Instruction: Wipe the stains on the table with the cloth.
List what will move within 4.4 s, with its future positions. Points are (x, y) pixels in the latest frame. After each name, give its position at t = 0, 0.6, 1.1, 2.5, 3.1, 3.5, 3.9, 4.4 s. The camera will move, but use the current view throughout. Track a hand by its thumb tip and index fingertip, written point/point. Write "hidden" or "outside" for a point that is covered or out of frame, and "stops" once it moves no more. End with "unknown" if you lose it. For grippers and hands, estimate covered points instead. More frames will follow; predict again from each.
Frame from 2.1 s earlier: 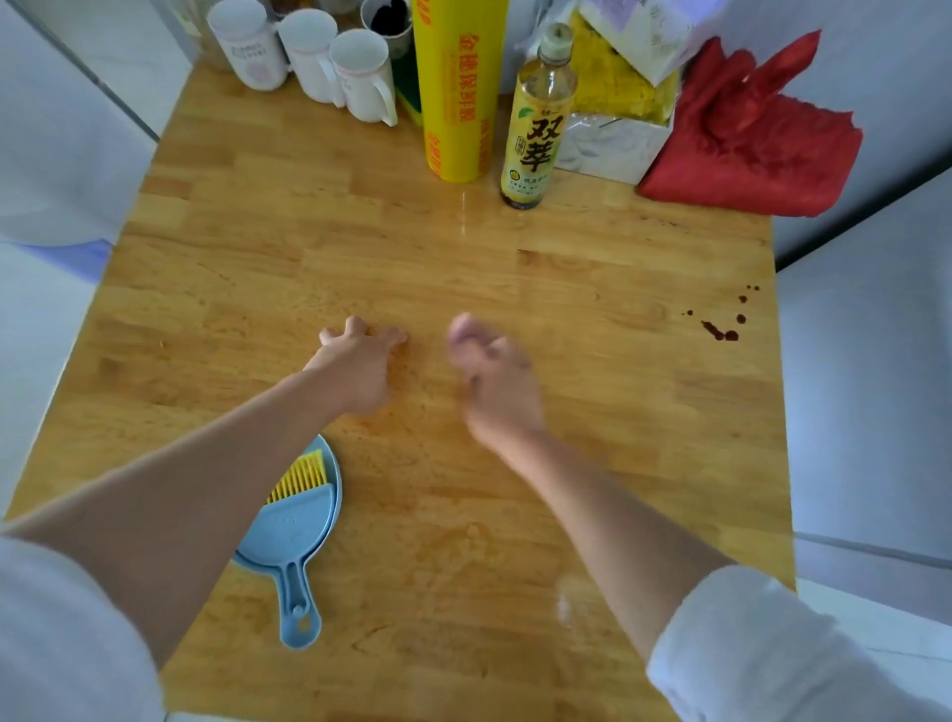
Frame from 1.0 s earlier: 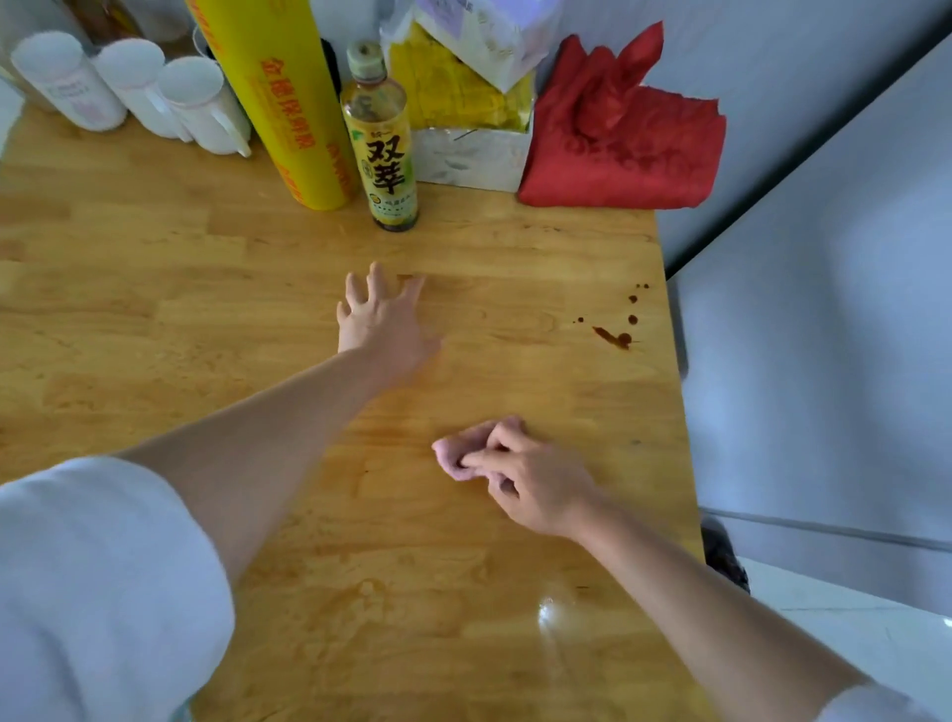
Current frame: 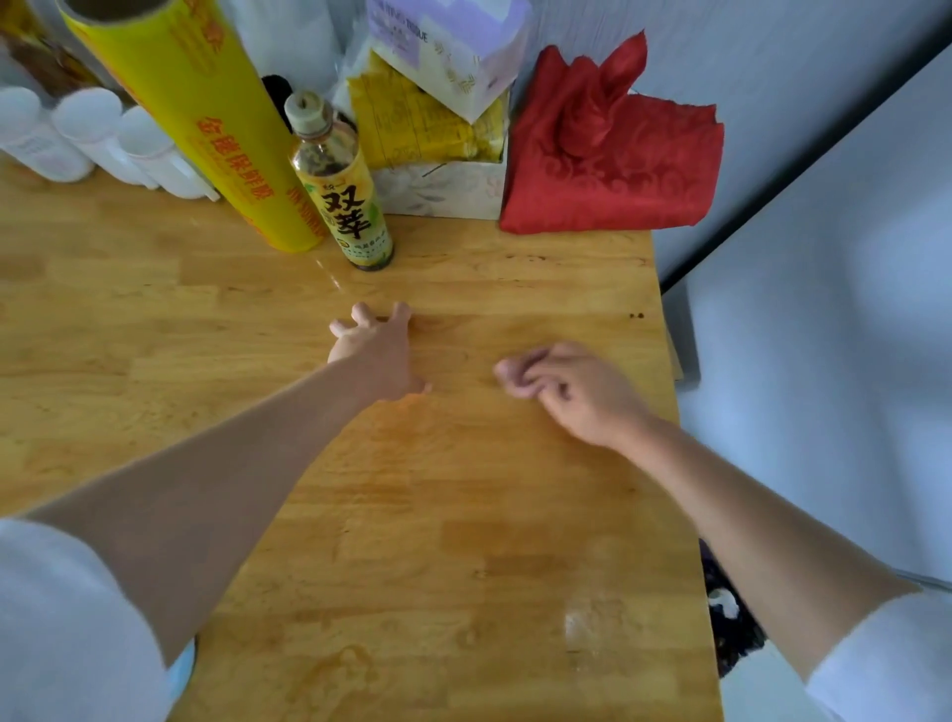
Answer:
pink cloth: (521, 372) (629, 259) (635, 258) (399, 250) (306, 283) (506, 269) (488, 323) (499, 388)
tea bottle with yellow-green label: (344, 193) (344, 193) (344, 193) (164, 213) (167, 177) stops
left hand: (432, 389)/(403, 310) (430, 389)/(401, 319) (430, 387)/(401, 315) (223, 234)/(175, 232) (206, 342)/(245, 306) (278, 382)/(312, 341) (271, 386)/(314, 338) (280, 393)/(317, 337)
right hand: (542, 375)/(521, 395) (647, 279)/(624, 261) (642, 283)/(630, 267) (403, 265)/(380, 258) (312, 311)/(289, 302) (509, 295)/(492, 289) (498, 348)/(469, 332) (514, 415)/(473, 423)

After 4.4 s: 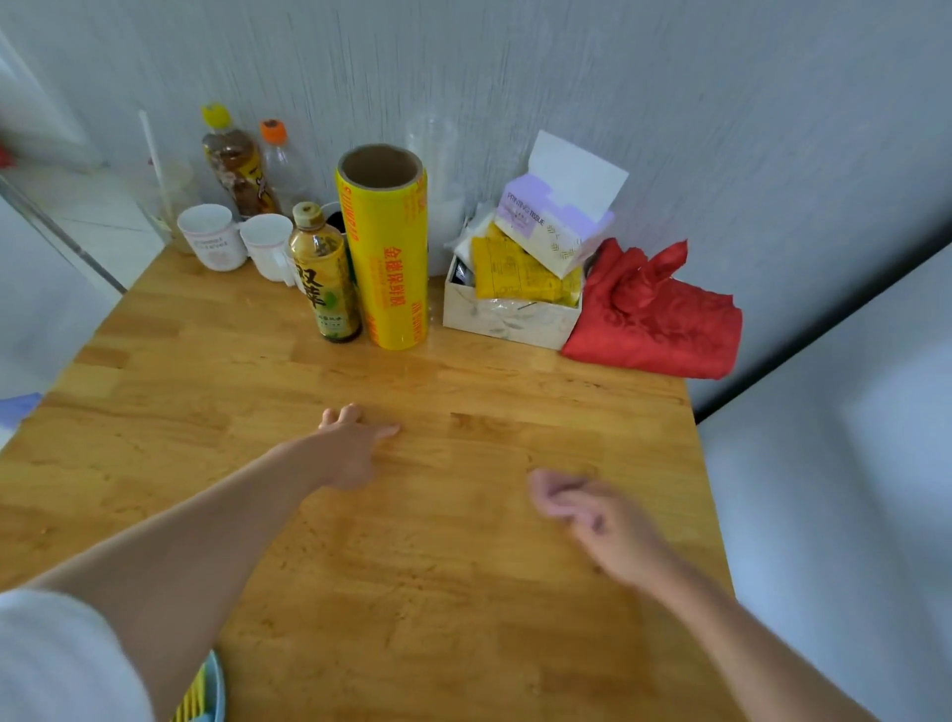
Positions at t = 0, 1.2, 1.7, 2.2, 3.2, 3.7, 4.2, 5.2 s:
pink cloth: (558, 493) (560, 410) (649, 455) (566, 447) (582, 392) (540, 387) (478, 422) (599, 506)
left hand: (361, 467)/(400, 422) (449, 472)/(440, 400) stops
right hand: (576, 518)/(539, 520) (572, 433)/(549, 419) (706, 442)/(722, 442) (580, 451)/(577, 433) (587, 411)/(586, 397) (546, 413)/(544, 406) (504, 438)/(482, 435) (617, 517)/(605, 508)

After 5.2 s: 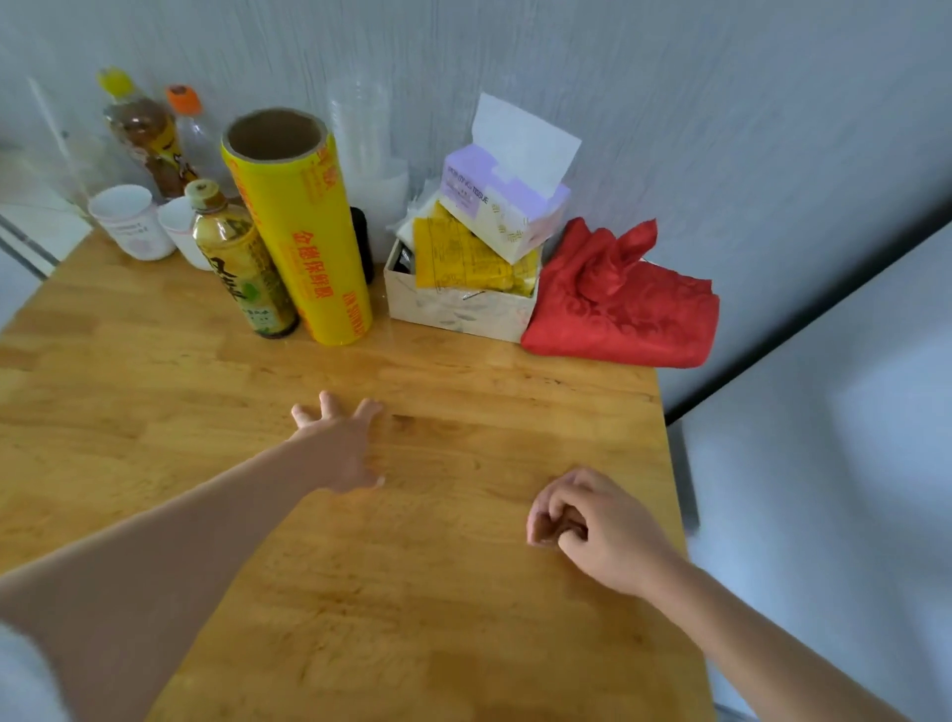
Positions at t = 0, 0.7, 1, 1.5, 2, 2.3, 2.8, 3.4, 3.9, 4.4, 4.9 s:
pink cloth: (553, 518) (637, 544) (634, 544) (618, 418) (620, 427) (613, 448) (635, 450) (516, 464) (430, 474) (406, 556) (492, 564)
left hand: (386, 476)/(379, 397) (454, 517)/(439, 430) (462, 517)/(437, 425) (454, 513)/(436, 424) (455, 515)/(437, 425) (458, 513)/(437, 425) (461, 516)/(441, 425) (453, 513)/(427, 433) (392, 582)/(358, 499) (386, 581)/(355, 500) (382, 583)/(355, 501)
right hand: (570, 531)/(555, 523) (657, 560)/(642, 544) (656, 558)/(640, 546) (638, 424)/(624, 408) (644, 439)/(629, 420) (638, 461)/(621, 442) (643, 445)/(631, 438) (517, 457)/(509, 449) (435, 473)/(421, 469) (406, 547)/(387, 533) (503, 562)/(477, 550)

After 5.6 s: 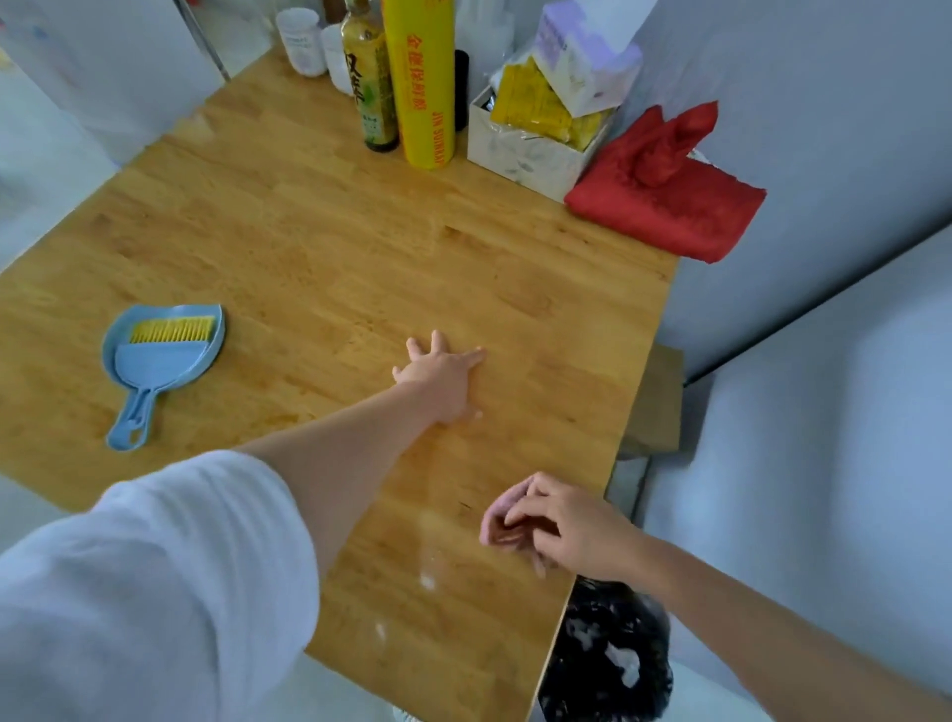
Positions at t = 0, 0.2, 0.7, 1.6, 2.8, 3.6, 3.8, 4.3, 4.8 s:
pink cloth: (510, 525) (588, 369) (620, 325) (513, 383) (379, 436) (539, 436) (443, 661) (469, 688) (454, 690)
left hand: (484, 414)/(483, 346) (484, 415)/(482, 346) (480, 413)/(482, 344) (351, 453)/(347, 384) (346, 454)/(339, 388) (346, 452)/(339, 390) (365, 473)/(361, 404) (401, 535)/(399, 445) (403, 530)/(403, 442)
right hand: (530, 528)/(501, 531) (602, 371)/(588, 357) (632, 324)/(624, 307) (524, 383)/(502, 377) (392, 442)/(367, 435) (548, 441)/(533, 428) (467, 674)/(438, 658) (492, 690)/(466, 688) (478, 697)/(455, 700)

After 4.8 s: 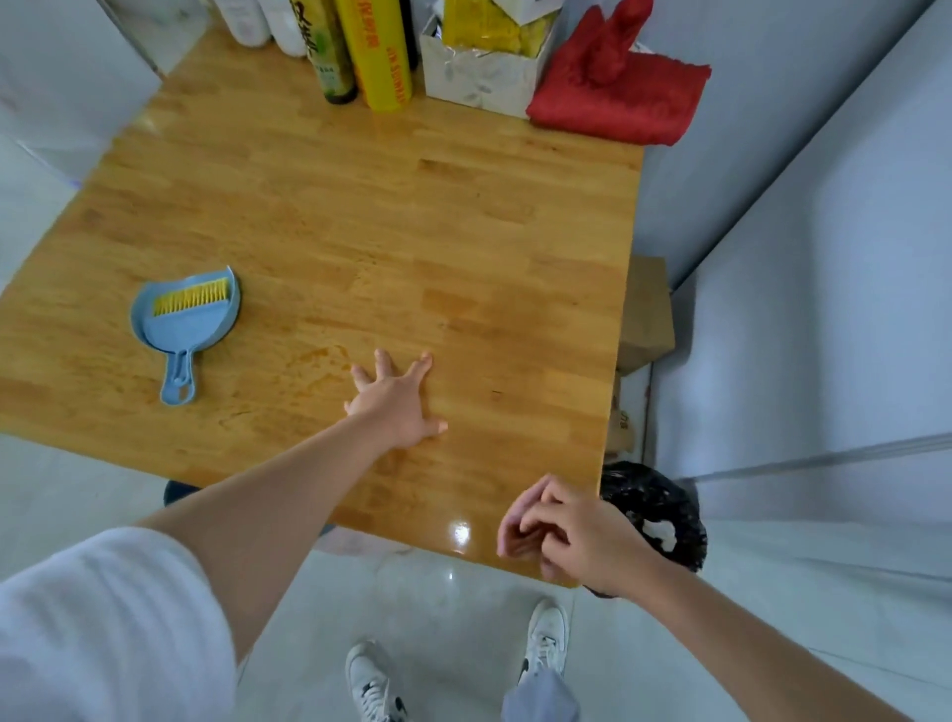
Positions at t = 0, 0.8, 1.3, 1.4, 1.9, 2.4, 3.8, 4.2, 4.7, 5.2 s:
pink cloth: (522, 533) (427, 496) (412, 441) (296, 473) (258, 439) (261, 409) (311, 294) (294, 320) (241, 439) (249, 461)
left hand: (446, 424)/(429, 352) (397, 405)/(429, 356) (372, 364)/(412, 353) (358, 351)/(392, 346) (263, 366)/(319, 332) (262, 341)/(319, 328) (270, 262)/(329, 247) (276, 273)/(326, 244) (316, 343)/(348, 296) (283, 387)/(340, 364)
right hand: (544, 535)/(525, 538) (435, 505)/(427, 483) (422, 442)/(403, 419) (308, 480)/(295, 464) (265, 447)/(257, 428) (267, 418)/(263, 398) (323, 299)/(302, 292) (299, 334)/(289, 324) (253, 458)/(241, 442) (259, 478)/(240, 452)

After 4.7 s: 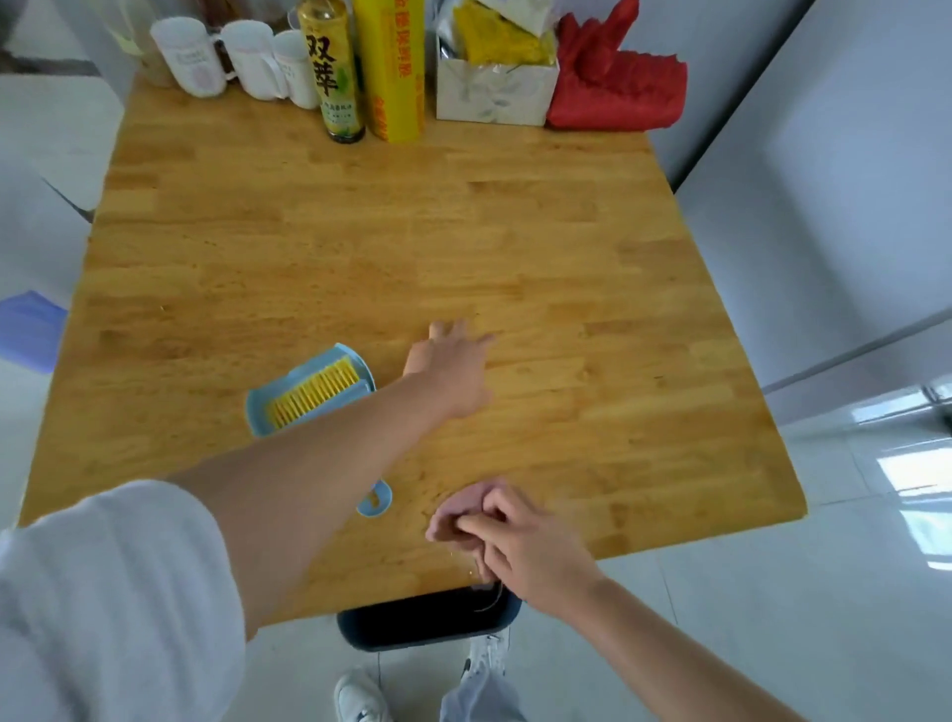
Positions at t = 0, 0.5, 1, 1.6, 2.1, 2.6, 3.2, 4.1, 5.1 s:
pink cloth: (461, 521) (499, 537) (473, 526) (445, 488) (592, 499) (623, 476) (563, 446) (485, 517) (324, 516)
blue dustpan and brush set: (315, 399) (315, 399) (315, 399) (327, 384) (652, 376) (731, 419) (714, 419) stops
left hand: (488, 391)/(493, 334) (473, 449)/(516, 404) (448, 436)/(489, 416) (369, 459)/(392, 451) (679, 447)/(700, 451) (709, 438)/(773, 444) (310, 398)/(328, 360) (172, 459)/(199, 370) (169, 461)/(197, 372)
right hand: (487, 535)/(465, 524) (515, 550)/(490, 531) (484, 543)/(469, 520) (462, 503)/(442, 485) (609, 517)/(591, 495) (639, 481)/(626, 458) (571, 449)/(570, 419) (492, 515)/(494, 478) (330, 514)/(329, 473)

